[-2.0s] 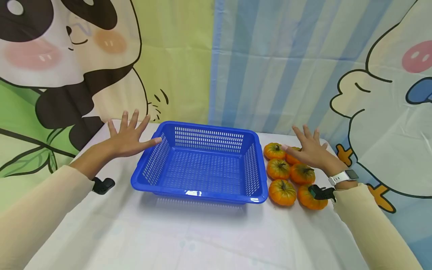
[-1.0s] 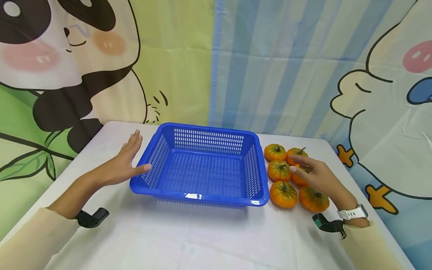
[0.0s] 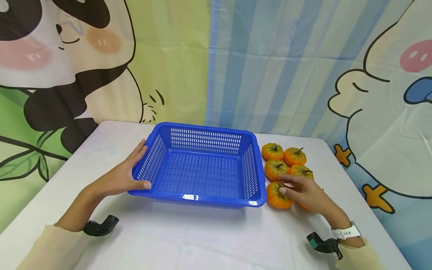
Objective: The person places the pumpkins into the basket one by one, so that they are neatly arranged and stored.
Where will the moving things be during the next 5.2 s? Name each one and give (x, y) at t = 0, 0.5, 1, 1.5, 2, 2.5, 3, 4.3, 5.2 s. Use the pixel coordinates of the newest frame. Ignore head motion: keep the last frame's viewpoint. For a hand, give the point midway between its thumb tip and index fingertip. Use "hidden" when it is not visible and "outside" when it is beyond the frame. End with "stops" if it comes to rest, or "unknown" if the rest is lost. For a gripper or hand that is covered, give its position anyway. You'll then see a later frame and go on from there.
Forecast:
small orange pumpkin: (279, 195) (277, 195) (278, 195) (277, 193) (277, 186) (278, 176) (276, 166) (242, 134) (218, 128)
right hand: (279, 185) (274, 192) (275, 193) (276, 191) (278, 184) (282, 175) (279, 160) (241, 130) (218, 123)

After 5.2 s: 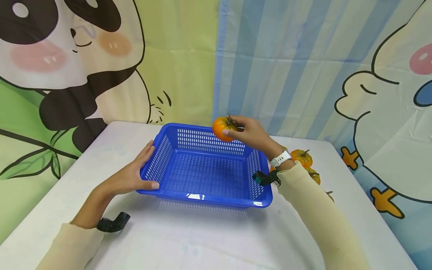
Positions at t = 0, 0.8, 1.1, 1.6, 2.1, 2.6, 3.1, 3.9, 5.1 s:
small orange pumpkin: (225, 129) (200, 123) (195, 129) (188, 143) (191, 154) (190, 159) (192, 156) (187, 158) (187, 158)
right hand: (224, 124) (198, 119) (192, 125) (185, 140) (186, 152) (186, 154) (189, 151) (189, 142) (209, 125)

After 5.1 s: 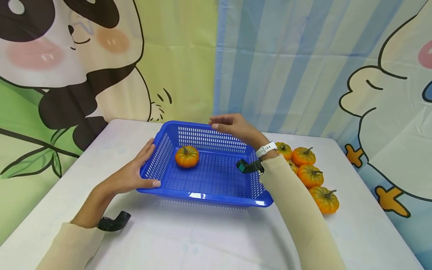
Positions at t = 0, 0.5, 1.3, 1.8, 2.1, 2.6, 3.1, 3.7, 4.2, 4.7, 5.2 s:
small orange pumpkin: (292, 168) (292, 168) (292, 168) (292, 168) (292, 168) (292, 168) (292, 168) (280, 173) (279, 172) (279, 172) (280, 166)
right hand: (210, 123) (231, 118) (257, 136) (274, 144) (284, 151) (293, 154) (288, 162) (286, 164) (283, 166) (283, 166) (288, 161)

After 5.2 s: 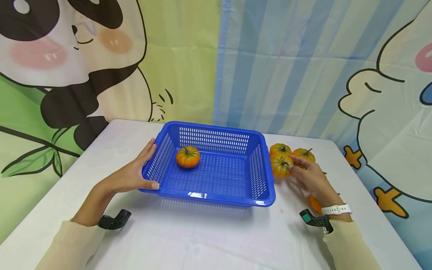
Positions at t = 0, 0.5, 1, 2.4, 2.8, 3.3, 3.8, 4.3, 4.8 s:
small orange pumpkin: (281, 166) (283, 161) (284, 153) (264, 139) (247, 135) (235, 131) (225, 134) (217, 136) (210, 140)
right hand: (288, 161) (292, 156) (293, 149) (272, 134) (254, 129) (242, 125) (230, 128) (220, 130) (213, 133)

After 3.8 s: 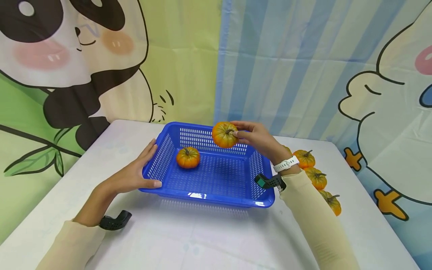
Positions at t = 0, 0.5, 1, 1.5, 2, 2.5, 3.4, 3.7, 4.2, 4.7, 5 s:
small orange pumpkin: (225, 135) (218, 137) (211, 141) (211, 151) (212, 158) stops
right hand: (230, 129) (221, 131) (213, 134) (213, 143) (213, 151) (213, 151) (216, 144) (216, 143) (219, 143) (228, 134) (238, 128)

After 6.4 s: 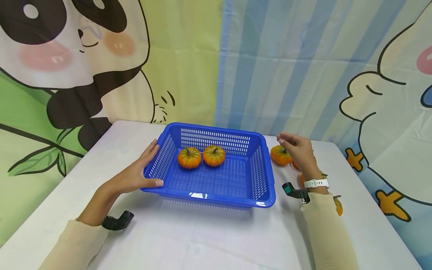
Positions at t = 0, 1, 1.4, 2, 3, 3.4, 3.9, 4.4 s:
small orange pumpkin: (281, 155) (281, 155) (279, 154) (279, 154) (279, 148) (277, 143) (279, 140) (273, 135)
right hand: (279, 136) (288, 143) (284, 147) (282, 150) (281, 144) (280, 140) (281, 136) (275, 132)

